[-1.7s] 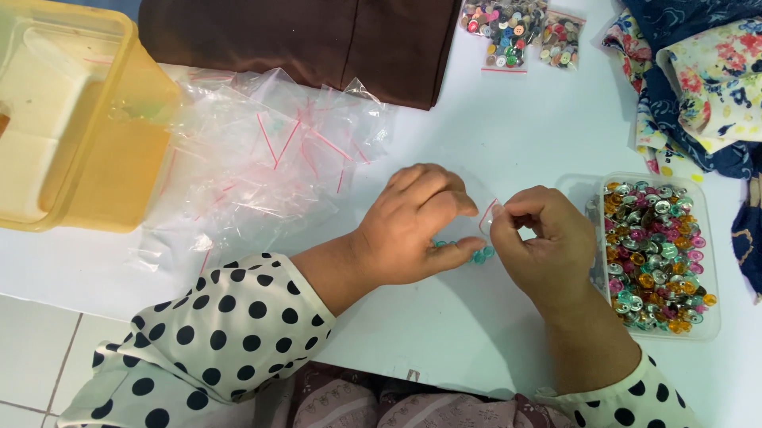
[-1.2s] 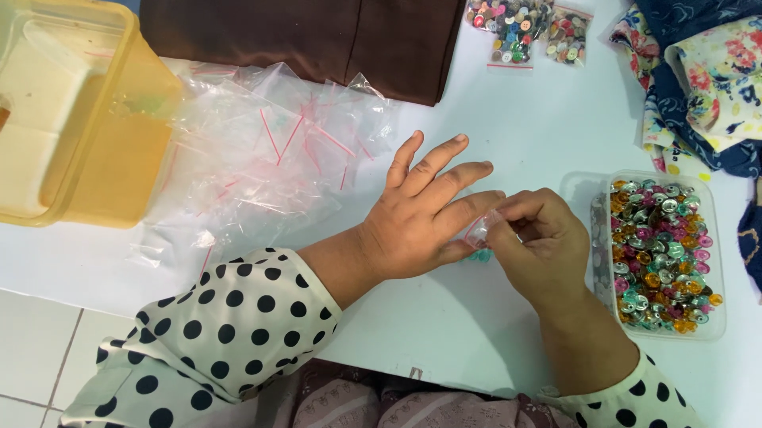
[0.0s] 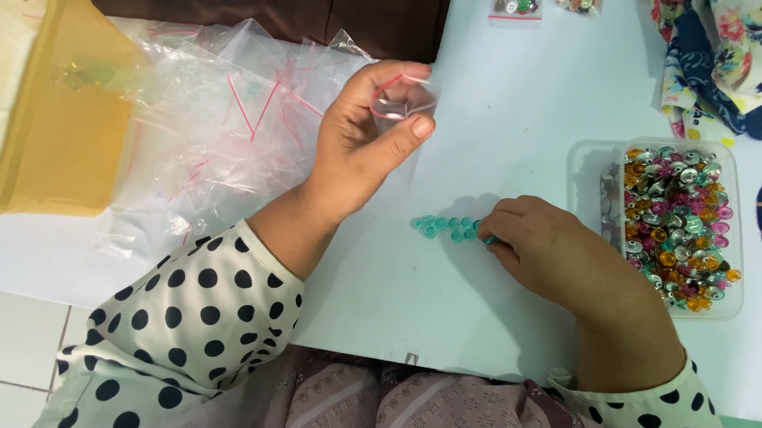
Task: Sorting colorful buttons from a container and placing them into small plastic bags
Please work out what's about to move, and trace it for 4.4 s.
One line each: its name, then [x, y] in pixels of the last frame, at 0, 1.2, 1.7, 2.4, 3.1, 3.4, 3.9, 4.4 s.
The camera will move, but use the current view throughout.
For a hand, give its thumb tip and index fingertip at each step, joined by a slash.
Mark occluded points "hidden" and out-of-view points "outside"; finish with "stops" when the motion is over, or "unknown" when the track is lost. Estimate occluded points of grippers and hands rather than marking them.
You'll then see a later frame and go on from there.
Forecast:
small clear zip bag: [402, 107] [444, 160] [458, 180] [442, 151] [451, 168] [473, 212] [449, 157] [444, 156]
left hand: [430, 121]/[424, 78] [468, 192]/[457, 127] [473, 212]/[472, 153] [466, 186]/[456, 125] [470, 196]/[465, 141] [487, 251]/[494, 188] [470, 201]/[462, 127] [462, 190]/[455, 129]
right hand: [490, 243]/[481, 240] [478, 239]/[467, 233] [486, 239]/[474, 226] [487, 225]/[478, 213] [479, 210]/[478, 209] [516, 226]/[518, 215] [457, 247]/[454, 223] [458, 227]/[454, 217]

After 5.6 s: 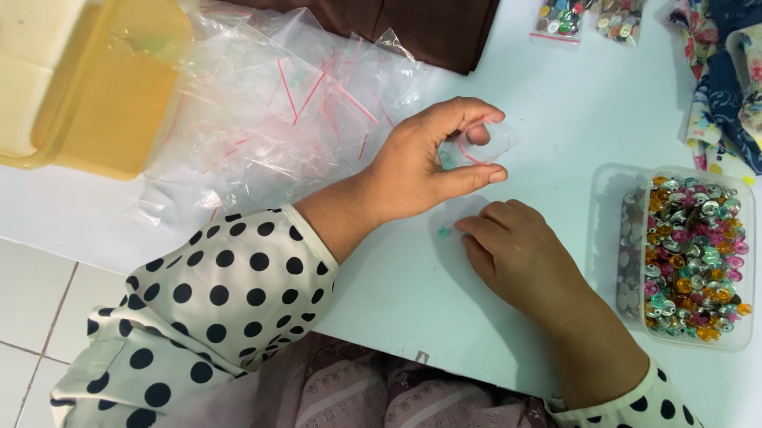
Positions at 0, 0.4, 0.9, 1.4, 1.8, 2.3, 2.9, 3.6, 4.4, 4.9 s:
small clear zip bag: [479, 143] [504, 208] [460, 105] [489, 152] [563, 176] [688, 166] [686, 174] [689, 159] [661, 178] [624, 233]
teal buttons: [448, 156] [444, 146] [440, 132] [462, 161] [550, 200] [584, 219] [641, 248] [628, 233] [617, 219] [477, 310]
left hand: [497, 178]/[496, 120] [516, 245]/[527, 188] [490, 140]/[479, 76] [510, 185]/[507, 127] [593, 236]/[611, 152] [695, 238]/[761, 135] [752, 150]/[755, 154] [702, 142]/[685, 162] [667, 163]/[650, 175] [644, 245]/[671, 178]
right hand: [470, 235]/[459, 226] [561, 239]/[579, 246] [493, 235]/[486, 216] [508, 240]/[493, 229] [662, 216]/[671, 138] [698, 229]/[697, 211] outside outside [751, 183]/[749, 175] unknown

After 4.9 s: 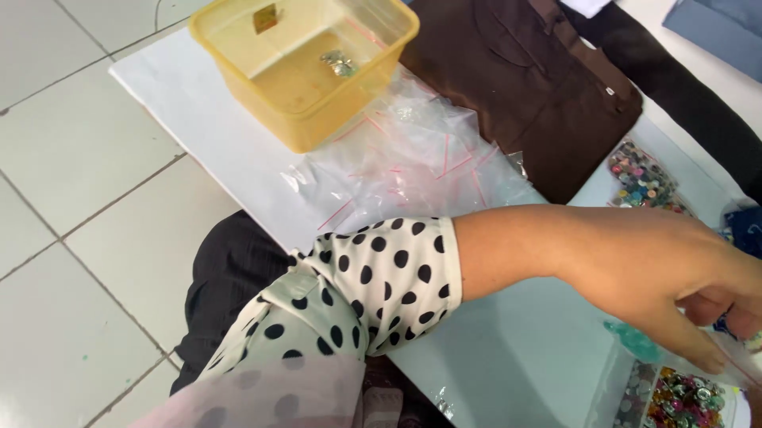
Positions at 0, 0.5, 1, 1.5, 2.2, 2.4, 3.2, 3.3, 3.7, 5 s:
small clear zip bag: [681, 354] [602, 159] [354, 43] [365, 54] [378, 68] [378, 68] [378, 68] [378, 68] hidden hidden
teal buttons: [635, 341] [547, 172] [333, 63] hidden hidden hidden hidden hidden hidden hidden
left hand: [708, 357]/[731, 327] [609, 100]/[603, 116] [330, 3]/[336, 12] [379, 51]/[392, 39] [522, 373]/[519, 362] [526, 368]/[533, 349] [512, 337]/[507, 348] [510, 336]/[505, 347] [519, 364]/[510, 351] outside

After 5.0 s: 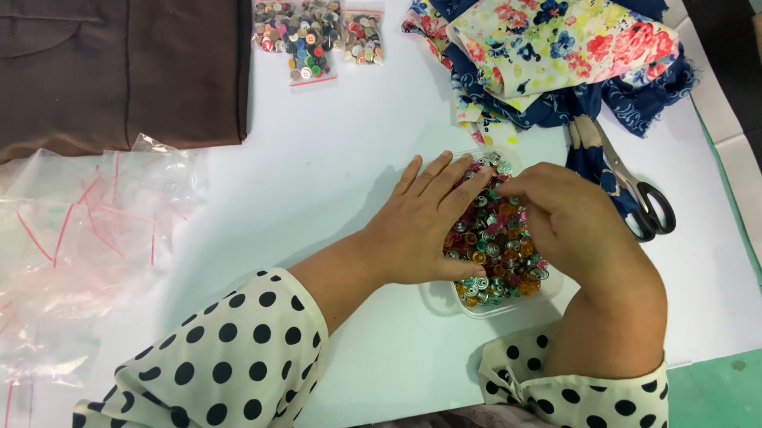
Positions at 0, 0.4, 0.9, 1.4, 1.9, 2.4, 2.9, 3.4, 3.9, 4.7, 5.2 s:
left hand: [483, 276]/[488, 172] [455, 215]/[472, 186] [457, 219]/[468, 201] [451, 211]/[463, 204] [464, 219]/[474, 204] [462, 212]/[473, 205] [478, 216]/[479, 204] [339, 278]/[338, 271] [327, 287]/[331, 264] [491, 281]/[489, 268] [470, 257]/[475, 230]
right hand: [537, 199]/[498, 190] [493, 225]/[486, 203] [504, 215]/[487, 208] [501, 225]/[487, 217] [497, 219]/[481, 211] [517, 203]/[494, 187] [521, 198]/[502, 188] [369, 289]/[358, 288] [348, 284]/[343, 281] [500, 265]/[499, 261] [529, 225]/[512, 213]

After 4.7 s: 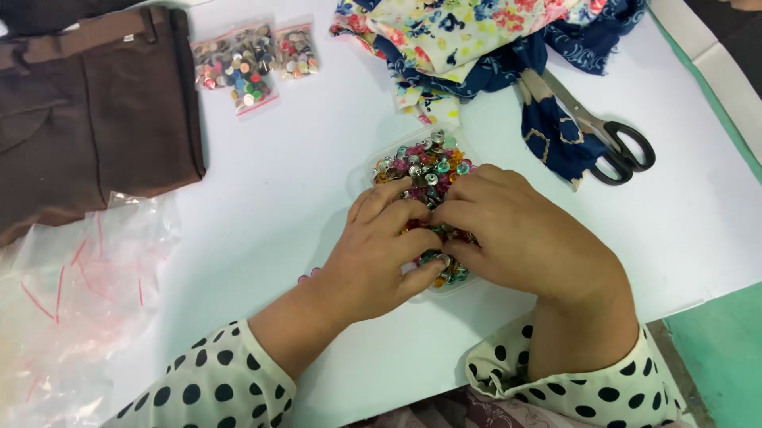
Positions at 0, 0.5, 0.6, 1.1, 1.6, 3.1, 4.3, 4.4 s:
left hand: [439, 256]/[435, 244] [417, 237]/[417, 210] [411, 232]/[414, 212] [408, 231]/[413, 213] [310, 208]/[316, 192] [395, 237]/[396, 221] [407, 201]/[413, 212] [394, 216]/[398, 224]
right hand: [443, 239]/[443, 235] [467, 194]/[448, 186] [468, 194]/[454, 186] [447, 224]/[442, 218] [454, 203]/[451, 191] [434, 214]/[425, 206] [446, 195]/[445, 188] [433, 200]/[435, 191]

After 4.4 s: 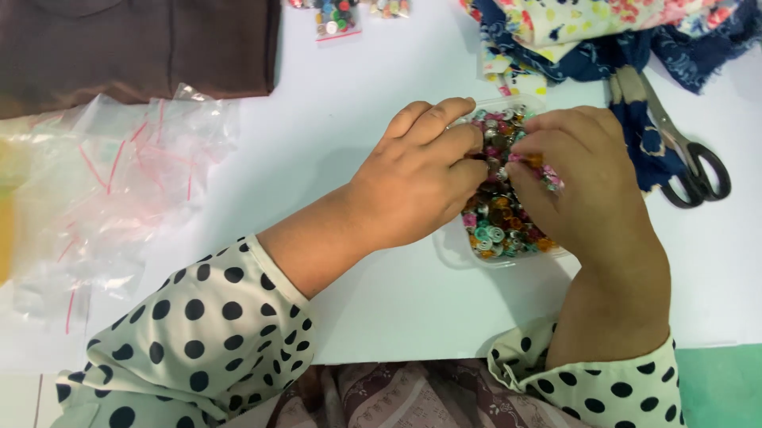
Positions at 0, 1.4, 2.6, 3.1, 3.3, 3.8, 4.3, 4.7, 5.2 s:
pink button: hidden hidden hidden [488, 153] [483, 153] [344, 200] [326, 215] [323, 216] hidden
pink button: [513, 157] [357, 216] hidden hidden hidden [366, 217] [366, 217] [366, 217] hidden
left hand: [471, 166]/[471, 175] [331, 236]/[330, 220] [478, 163]/[486, 143] [477, 159]/[484, 144] [473, 161]/[479, 149] [344, 209]/[337, 200] [328, 221]/[318, 212] [314, 215]/[320, 206] [421, 230]/[432, 224]
right hand: [509, 162]/[515, 152] [345, 231]/[342, 218] [571, 149]/[564, 144] [549, 157]/[547, 149] [551, 155]/[549, 149] [432, 173]/[440, 170] [328, 233]/[334, 229] [319, 244]/[321, 238] [532, 158]/[523, 150]

